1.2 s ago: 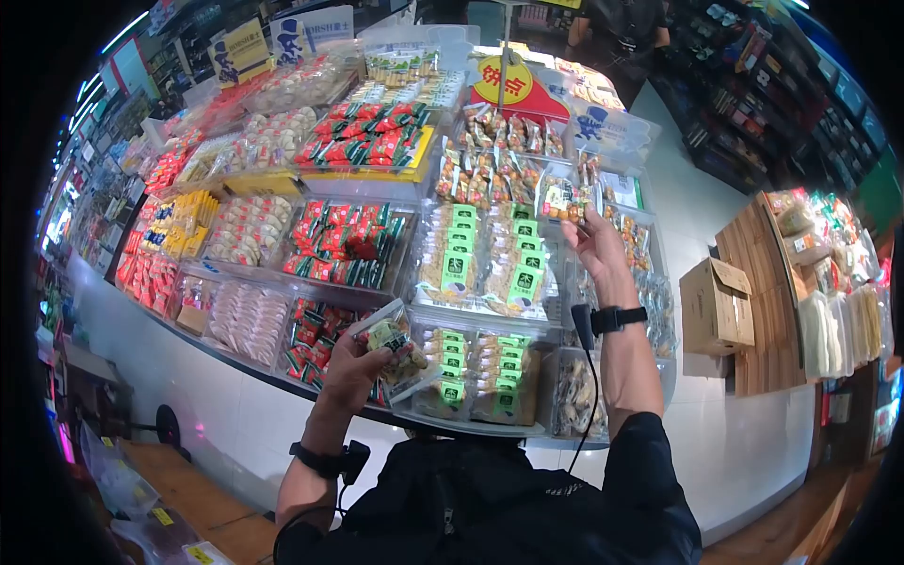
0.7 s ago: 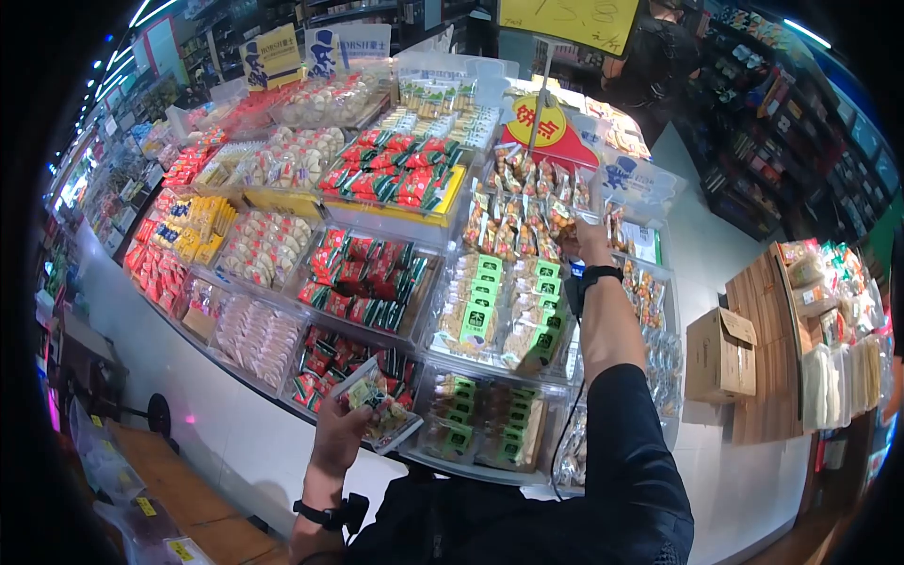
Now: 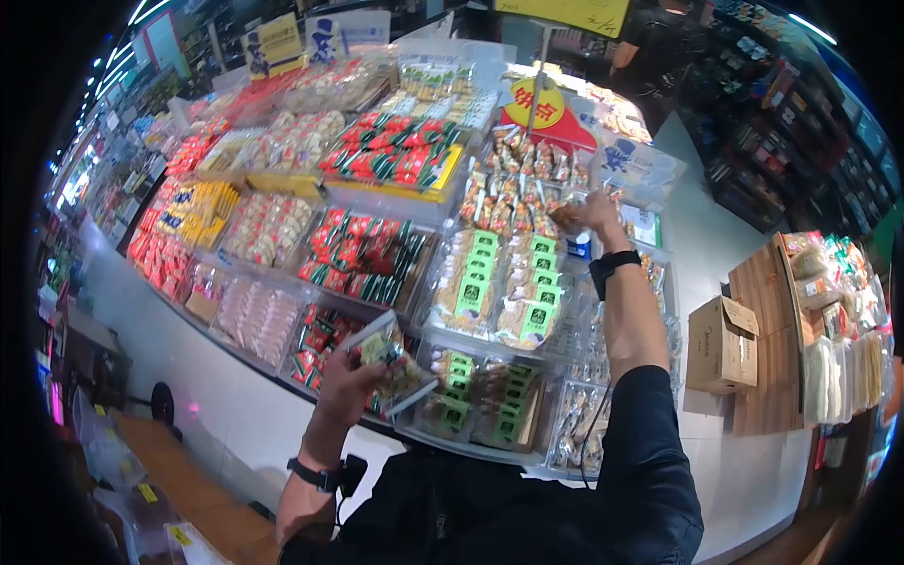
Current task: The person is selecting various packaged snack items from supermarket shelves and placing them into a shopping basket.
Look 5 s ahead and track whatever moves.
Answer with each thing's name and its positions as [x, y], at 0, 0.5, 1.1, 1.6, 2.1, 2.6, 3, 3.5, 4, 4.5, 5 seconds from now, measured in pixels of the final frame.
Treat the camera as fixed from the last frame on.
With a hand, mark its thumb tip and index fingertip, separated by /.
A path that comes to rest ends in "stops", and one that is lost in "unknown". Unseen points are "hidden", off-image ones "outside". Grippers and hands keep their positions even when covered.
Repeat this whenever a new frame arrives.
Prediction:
clear packet of mixed snacks: [388, 363] [425, 342] [457, 336] [576, 214] [564, 216] [569, 216] [574, 222] hidden hidden hidden hidden
left hand: [384, 368]/[383, 330] [419, 349]/[409, 314] [473, 352]/[450, 325] [398, 389]/[392, 369] [327, 427]/[323, 420] [318, 436]/[316, 434] [343, 488]/[340, 481] [346, 476]/[345, 481] [329, 505]/[329, 511] [281, 534]/[284, 539] [245, 519]/[248, 525]
right hand: [573, 208]/[583, 207] [480, 345]/[466, 308] [476, 370]/[480, 309] [575, 240]/[589, 200] [558, 231]/[559, 214] [568, 230]/[561, 219] [582, 235]/[577, 228] [492, 409]/[474, 381] [318, 510]/[295, 489] [244, 479]/[244, 467] [207, 452]/[210, 446]

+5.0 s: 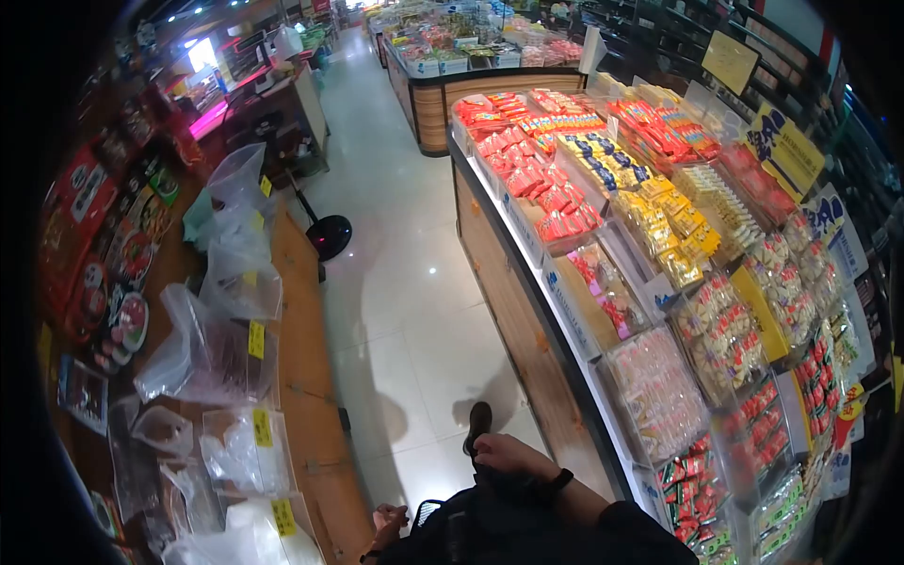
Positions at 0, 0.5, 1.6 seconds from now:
left hand: [405, 508]/[398, 512] [360, 392]/[361, 400] [356, 191]/[352, 192]
right hand: [477, 458]/[477, 447] [469, 309]/[472, 309] [455, 248]/[458, 250]

